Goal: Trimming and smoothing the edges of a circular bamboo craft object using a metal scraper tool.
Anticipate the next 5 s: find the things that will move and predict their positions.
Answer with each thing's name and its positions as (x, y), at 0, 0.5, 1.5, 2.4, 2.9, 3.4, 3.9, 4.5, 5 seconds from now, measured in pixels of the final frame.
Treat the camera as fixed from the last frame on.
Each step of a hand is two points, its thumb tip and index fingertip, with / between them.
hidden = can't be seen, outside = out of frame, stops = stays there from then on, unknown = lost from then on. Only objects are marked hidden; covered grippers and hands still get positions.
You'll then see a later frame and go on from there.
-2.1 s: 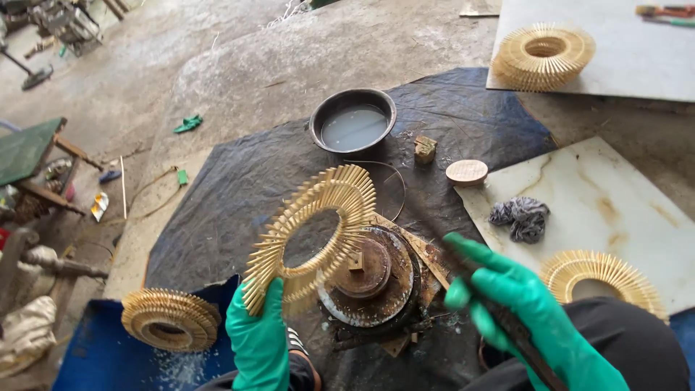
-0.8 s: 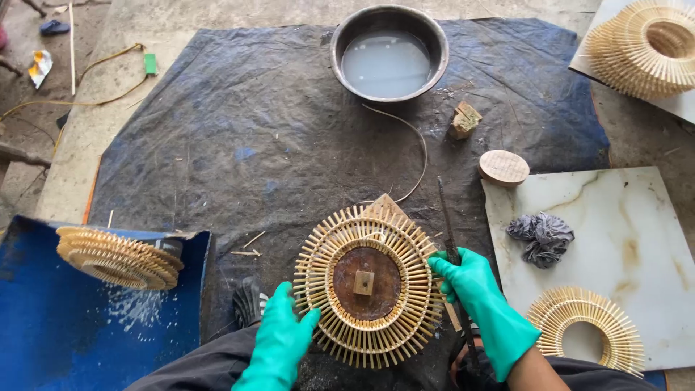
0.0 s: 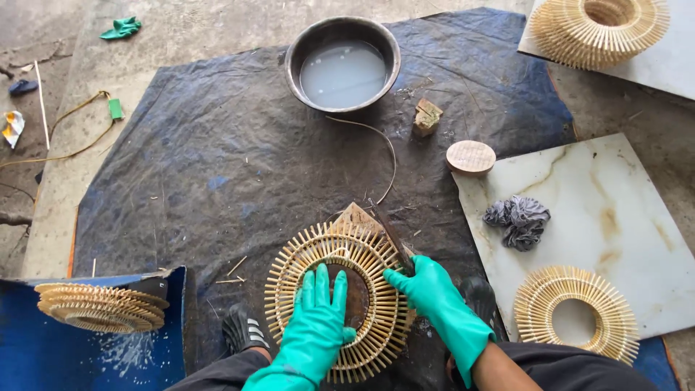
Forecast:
spoked bamboo ring: (340, 301) (345, 301) (346, 314) (337, 317) (337, 311) stops
long flat metal scraper: (410, 266) (418, 270) (412, 267) (412, 279) (412, 276) (413, 288) (490, 331) (419, 360) (445, 389)
left hand: (354, 335)/(339, 271) (365, 322)/(329, 271) (354, 344)/(350, 292) (357, 339)/(338, 275) (356, 335)/(348, 271) (347, 339)/(356, 278) (347, 334)/(328, 273) (344, 336)/(335, 273) (343, 334)/(338, 272)
right hand: (387, 271)/(400, 267) (389, 271)/(412, 267) (383, 288)/(417, 275) (379, 284)/(405, 273) (377, 289)/(419, 268) (380, 297)/(415, 289) (499, 317)/(480, 302) (435, 356)/(417, 338) (464, 371)/(443, 359)

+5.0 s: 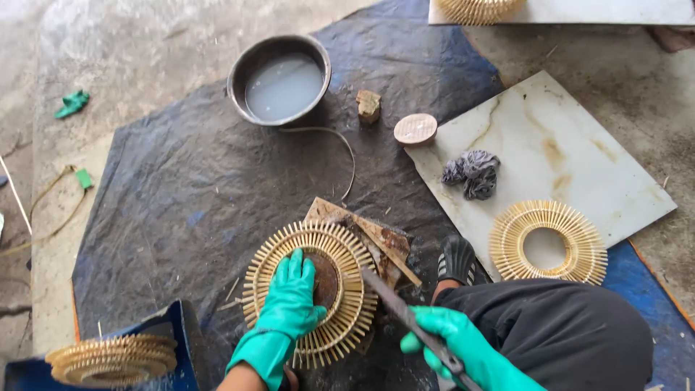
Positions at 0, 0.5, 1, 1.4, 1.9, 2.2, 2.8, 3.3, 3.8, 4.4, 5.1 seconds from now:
spoked bamboo ring: (311, 292) (309, 289) (310, 286) (313, 279) (312, 284) (315, 278) (319, 289) (322, 292) (319, 293) stops
long flat metal scraper: (418, 329) (407, 324) (404, 319) (413, 307) (389, 319) (410, 311) (415, 314) (415, 303) (391, 304) (397, 324) (418, 326)
left hand: (323, 311)/(307, 259) (332, 296)/(294, 257) (334, 300)/(307, 257) (333, 301)/(313, 255) (334, 298)/(316, 258) (332, 300)/(323, 259) (341, 304)/(310, 259) (329, 312)/(322, 263) (337, 311)/(308, 266) stops
right hand: (428, 309)/(414, 306) (422, 312)/(409, 311) (419, 304)/(408, 299) (417, 300)/(408, 296) (394, 317)/(386, 309) (412, 314)/(403, 305) (419, 308)/(413, 299) (423, 306)/(413, 295) (395, 309)/(390, 301) (400, 320)/(393, 312) (426, 317)/(419, 311)

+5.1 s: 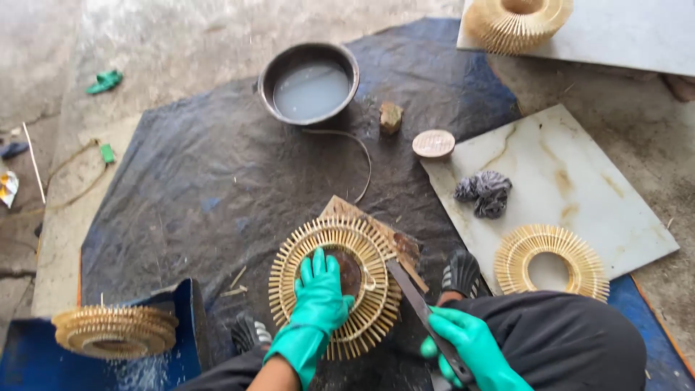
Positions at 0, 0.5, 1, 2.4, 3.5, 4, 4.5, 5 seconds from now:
long flat metal scraper: (429, 321) (422, 319) (426, 322) (418, 315) (407, 317) (434, 318) (421, 325) (422, 320)
left hand: (352, 298)/(330, 255) (350, 302)/(336, 258) (355, 294)/(334, 255) (345, 301)/(327, 254) (342, 297)/(339, 258) (346, 296)/(313, 260) (352, 292)/(313, 271) (353, 287)/(310, 269)
right hand: (438, 313)/(430, 308) (434, 312)/(426, 308) (433, 314)/(424, 310) (425, 307)/(420, 301) (418, 306)/(411, 299) (442, 321)/(435, 313) (427, 329)/(420, 320) (424, 322)/(419, 316)

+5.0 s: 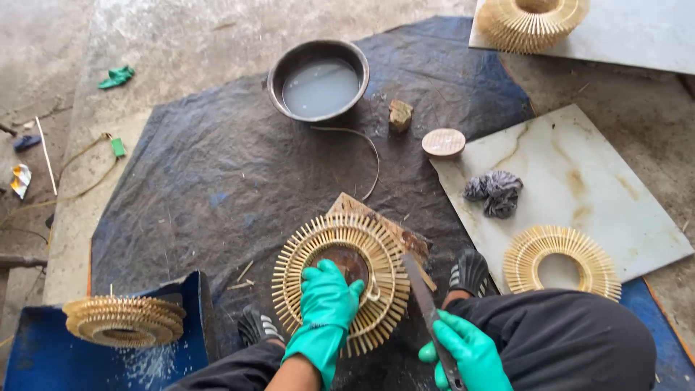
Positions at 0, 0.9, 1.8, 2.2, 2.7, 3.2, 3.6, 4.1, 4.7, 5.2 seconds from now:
spoked bamboo ring: (340, 283) (338, 288) (333, 279) (338, 274) (342, 272) (334, 267) (331, 269) (333, 271) (336, 272) (330, 271)
long flat metal scraper: (432, 323) (424, 325) (429, 314) (425, 313) (417, 264) (354, 206) stops
left hand: (363, 287)/(319, 269) (358, 297)/(321, 263) (350, 298)/(321, 253) (329, 293)/(335, 251) (296, 280)/(295, 269) (304, 258)/(292, 252) (307, 253)/(297, 256) (305, 251)/(294, 254) (305, 260)/(297, 266) (287, 260)/(285, 248)
right hand: (434, 325)/(429, 319) (436, 322)/(433, 316) (433, 313)/(429, 307) (431, 316)/(427, 309) (422, 259)/(430, 237) (364, 216)/(380, 226) (331, 232)/(350, 238) (329, 234)/(350, 237) (323, 233)/(341, 234) (361, 177)/(374, 189)

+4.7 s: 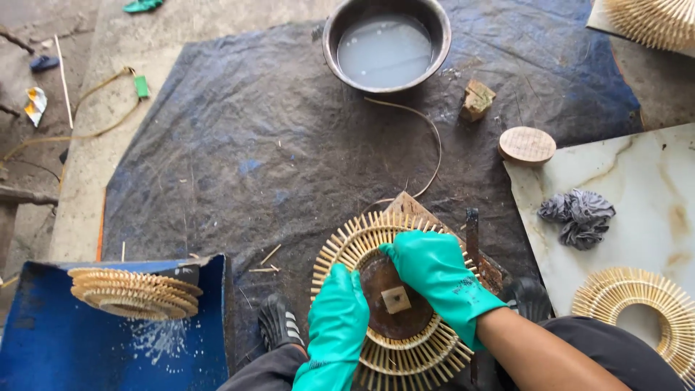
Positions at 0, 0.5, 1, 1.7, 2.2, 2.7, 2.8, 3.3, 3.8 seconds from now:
spoked bamboo ring: (394, 299) (395, 305) (394, 309) (402, 315) (398, 313) (406, 315) (405, 314) (402, 310) (407, 313)
brown wooden disc with square hub: (395, 296) (393, 302) (396, 305) (400, 310) (400, 308) (401, 311) (402, 311) (401, 307) (443, 353)
left hand: (355, 274)/(343, 279) (340, 281)/(337, 263) (359, 282)/(367, 256) (347, 292)/(347, 278) (358, 310)/(356, 281) (346, 299)/(347, 281) (353, 307)/(348, 282) (397, 374)/(379, 324) (396, 378)/(416, 352)
right hand: (384, 246)/(406, 251) (468, 195)/(475, 210) (428, 315)/(457, 338) (448, 263)/(462, 284) (431, 279)/(448, 287) (452, 253)/(465, 277) (457, 253)/(471, 277) (442, 282)/(463, 297) (534, 240)/(535, 250)

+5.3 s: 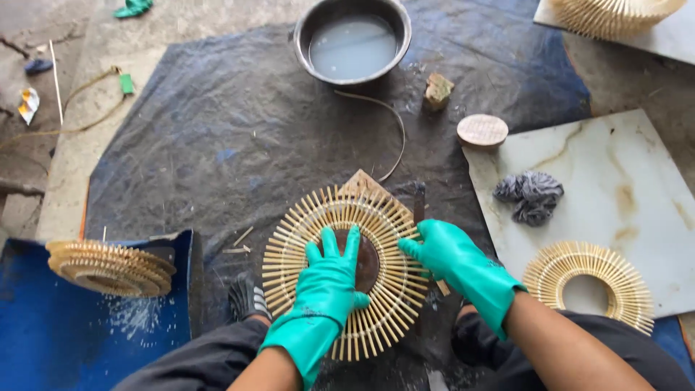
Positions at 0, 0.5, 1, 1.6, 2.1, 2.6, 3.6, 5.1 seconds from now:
spoked bamboo ring: (345, 272) (339, 275) (327, 263) (320, 253) (341, 275) (341, 275) (342, 271) (350, 276)
brown wooden disc with square hub: (345, 264) (342, 268) (329, 258) (318, 248) (337, 269) (337, 269) (335, 270) (341, 276)
left hand: (363, 305)/(352, 228) (357, 287)/(343, 242) (331, 264)/(326, 238) (194, 243)/(246, 240) (278, 261)/(259, 260) (277, 256)/(259, 250) (325, 213)/(317, 213) (313, 233)/(304, 226)
right hand: (399, 244)/(413, 246) (411, 222)/(432, 221) (424, 194)/(433, 206) (400, 200)/(397, 217) (412, 203)/(417, 205) (435, 214)/(440, 221) (341, 206)/(350, 208) (382, 220)/(402, 223)

